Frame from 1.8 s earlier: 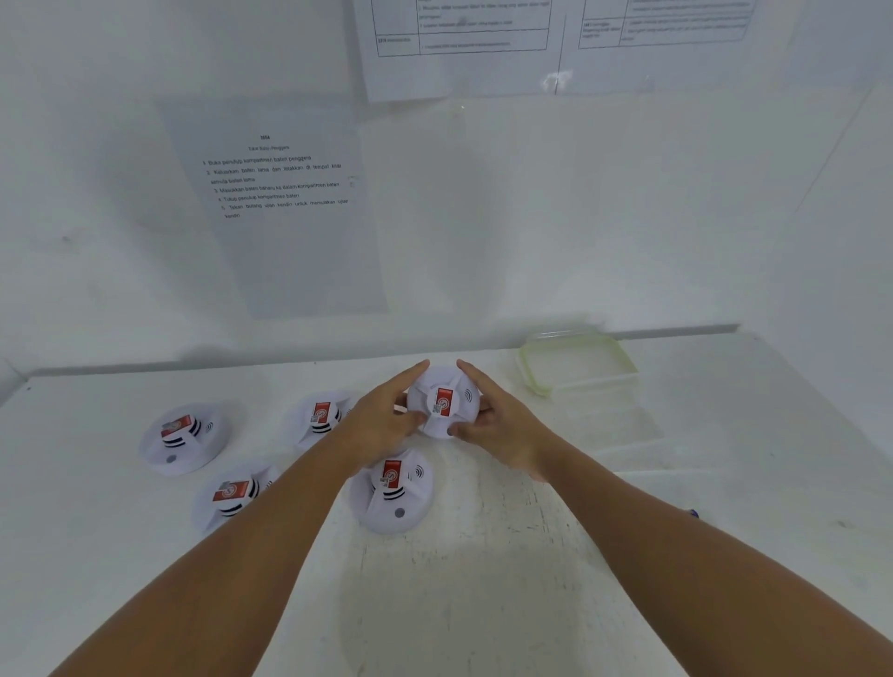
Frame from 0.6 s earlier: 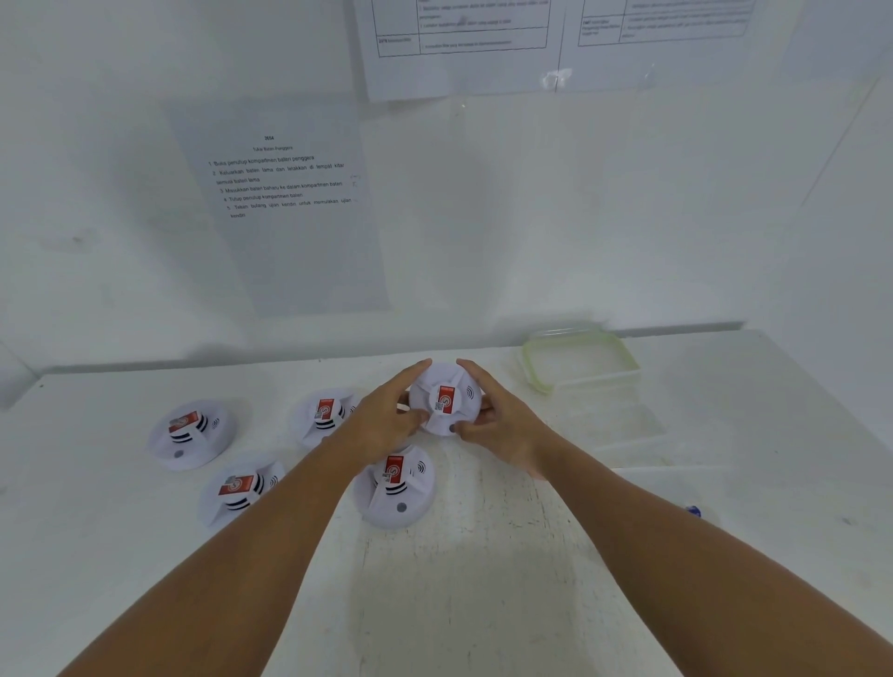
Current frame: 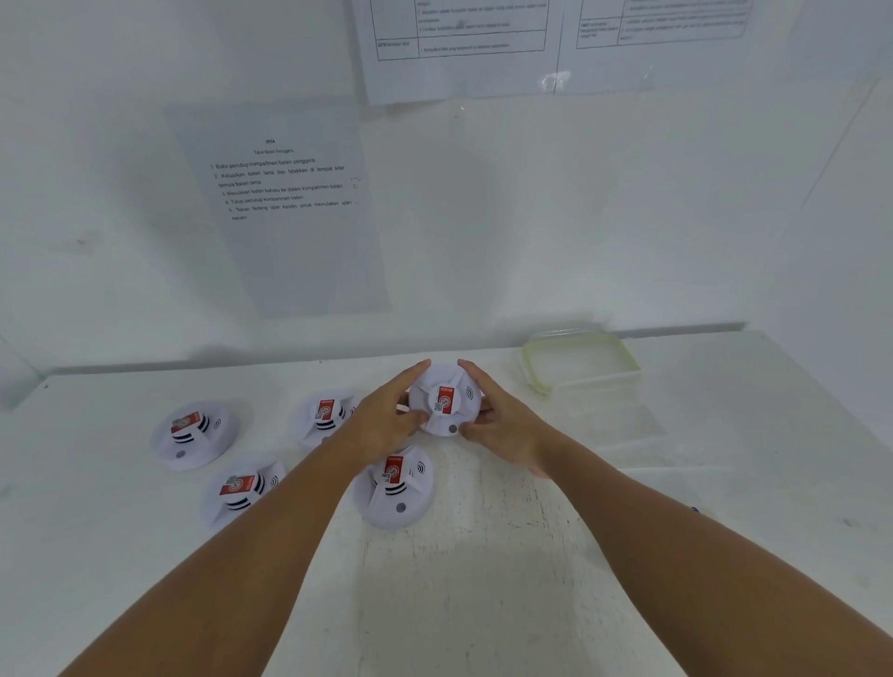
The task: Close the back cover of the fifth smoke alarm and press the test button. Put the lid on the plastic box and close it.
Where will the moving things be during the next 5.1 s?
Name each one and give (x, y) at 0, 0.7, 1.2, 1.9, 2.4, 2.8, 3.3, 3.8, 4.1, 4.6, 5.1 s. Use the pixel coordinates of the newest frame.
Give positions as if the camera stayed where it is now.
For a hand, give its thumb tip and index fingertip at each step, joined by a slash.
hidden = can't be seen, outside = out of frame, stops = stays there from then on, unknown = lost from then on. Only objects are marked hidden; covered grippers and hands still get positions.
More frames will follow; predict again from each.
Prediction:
left hand: (425, 412)/(424, 361) (427, 413)/(424, 361) (425, 412)/(424, 360) (425, 413)/(424, 360) (425, 413)/(422, 359) (425, 413)/(422, 360) (426, 411)/(419, 364) (427, 413)/(424, 393) (420, 391)/(421, 371) (525, 357)/(510, 365) (523, 369)/(515, 371)
right hand: (459, 432)/(458, 366) (461, 429)/(456, 367) (465, 428)/(455, 371) (466, 429)/(458, 374) (465, 430)/(458, 372) (466, 430)/(458, 368) (457, 419)/(464, 370) (454, 412)/(472, 381) (470, 388)/(482, 361) (632, 327)/(633, 323) (643, 348)/(646, 347)

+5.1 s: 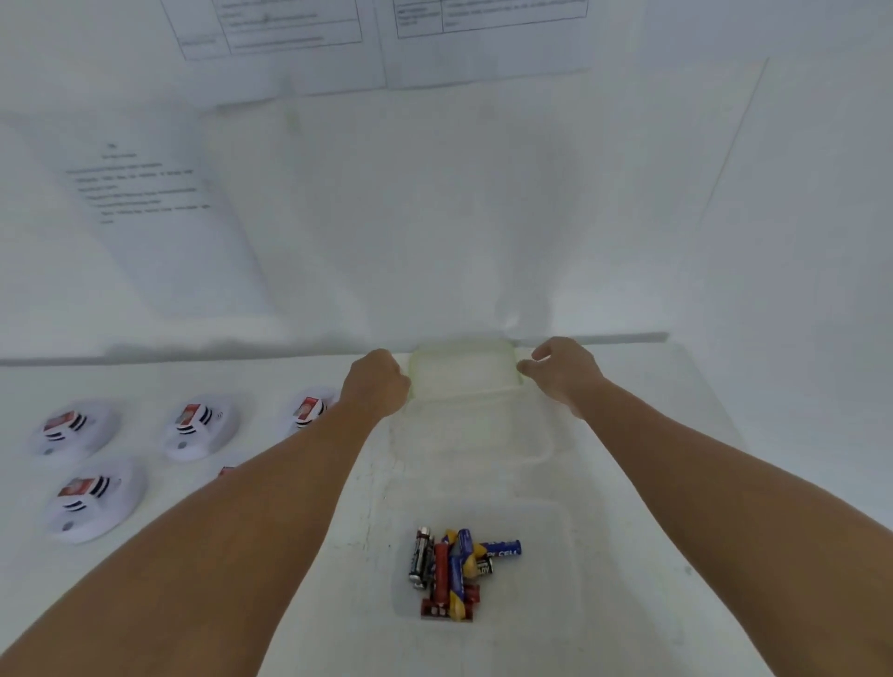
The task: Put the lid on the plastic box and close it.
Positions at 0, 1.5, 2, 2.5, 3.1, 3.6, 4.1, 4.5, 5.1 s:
clear lid with green rim: (463, 368) (461, 388) (471, 427) (474, 426) (476, 432) (470, 435) (477, 451) stops
empty clear plastic box: (472, 430) (472, 430) (472, 430) (472, 430) (479, 447) (476, 451) (482, 460) stops
left hand: (397, 380)/(392, 380) (393, 390)/(380, 375) (421, 424)/(396, 409) (422, 425)/(393, 429) (419, 424)/(408, 439) (468, 448)/(433, 485) (458, 445)/(407, 483) (457, 434)/(438, 448) (446, 424)/(416, 411)
right hand: (525, 361)/(535, 359) (538, 393)/(544, 371) (535, 406)/(539, 382) (535, 406)/(554, 407) (540, 406)/(547, 451) (496, 389)/(501, 359) (493, 434)/(535, 425) (500, 449)/(548, 467) (524, 436)/(524, 434)

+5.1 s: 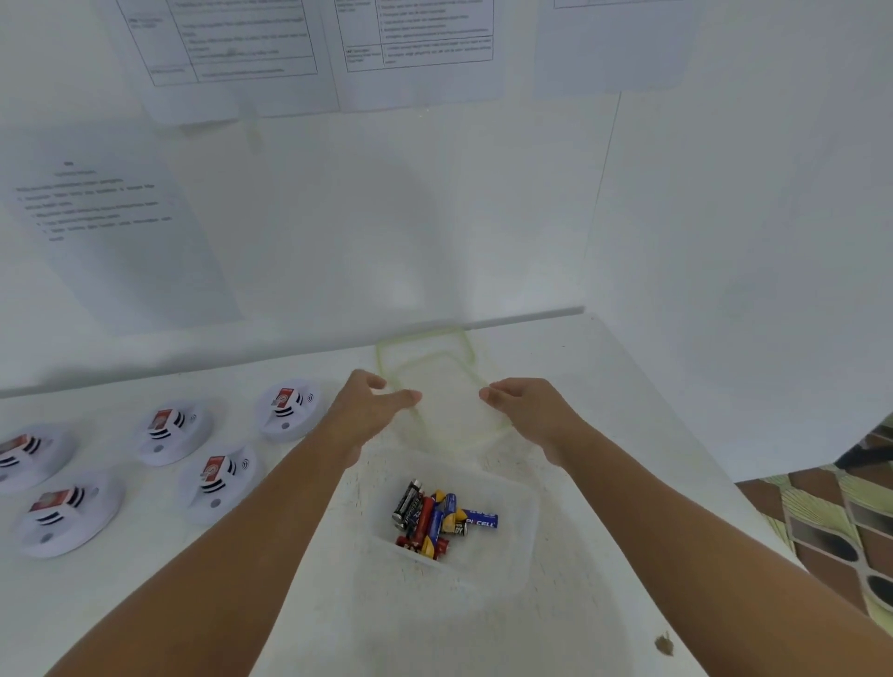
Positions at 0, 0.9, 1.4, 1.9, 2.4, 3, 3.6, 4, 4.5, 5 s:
clear lid with green rim: (424, 350) (424, 350) (424, 350) (427, 349) (425, 297) (427, 402) (451, 511) (455, 493) (458, 497) (459, 500)
left hand: (417, 387)/(388, 385) (393, 394)/(379, 395) (371, 355)/(367, 366) (372, 366)/(373, 370) (362, 307)/(364, 300) (361, 388)/(346, 380) (397, 476)/(387, 457) (397, 494)/(379, 489) (396, 490)/(395, 515) (421, 520)/(397, 555)
right hand: (483, 387)/(482, 389) (486, 371)/(499, 362) (486, 330)/(492, 342) (486, 350)/(490, 347) (491, 305)/(483, 295) (502, 372)/(509, 401) (517, 495)/(517, 494) (504, 445)/(520, 450) (522, 449)/(544, 509) (510, 443)/(506, 419)

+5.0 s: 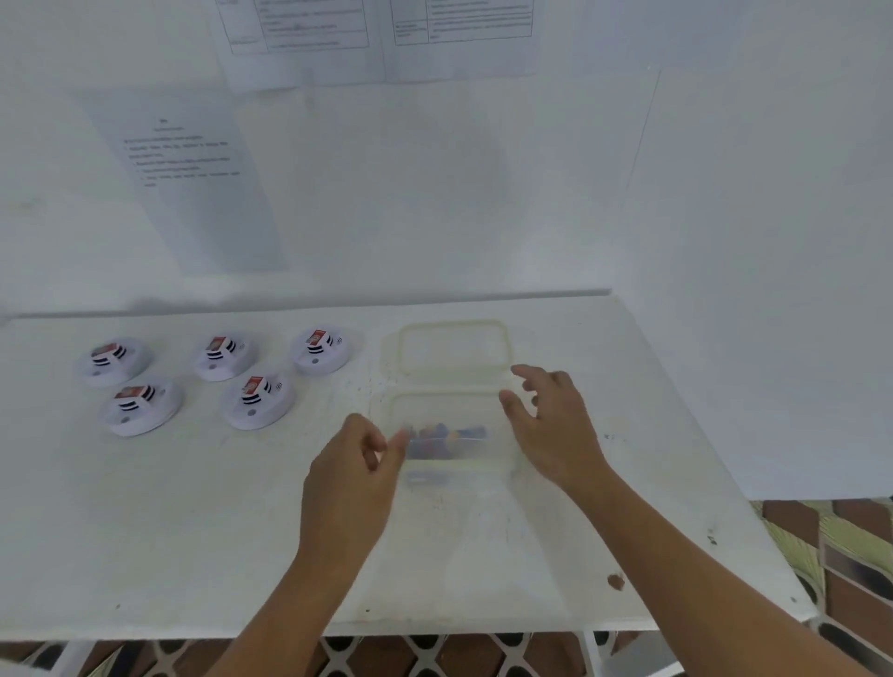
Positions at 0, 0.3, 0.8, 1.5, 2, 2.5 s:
clear lid with green rim: (448, 430) (447, 434) (439, 458) (453, 458) (451, 431) (460, 423)
clear plastic box of batteries: (448, 447) (448, 449) (440, 469) (454, 470) (452, 445) (460, 437)
left hand: (410, 436)/(387, 461) (427, 458)/(407, 509) (404, 420)/(379, 462) (414, 408)/(404, 396) (399, 418)/(388, 399) (408, 407)/(396, 388)
right hand: (502, 390)/(504, 372) (469, 404)/(475, 391) (468, 435)/(494, 448) (469, 412)/(465, 422) (507, 408)/(510, 394) (517, 404)/(518, 389)

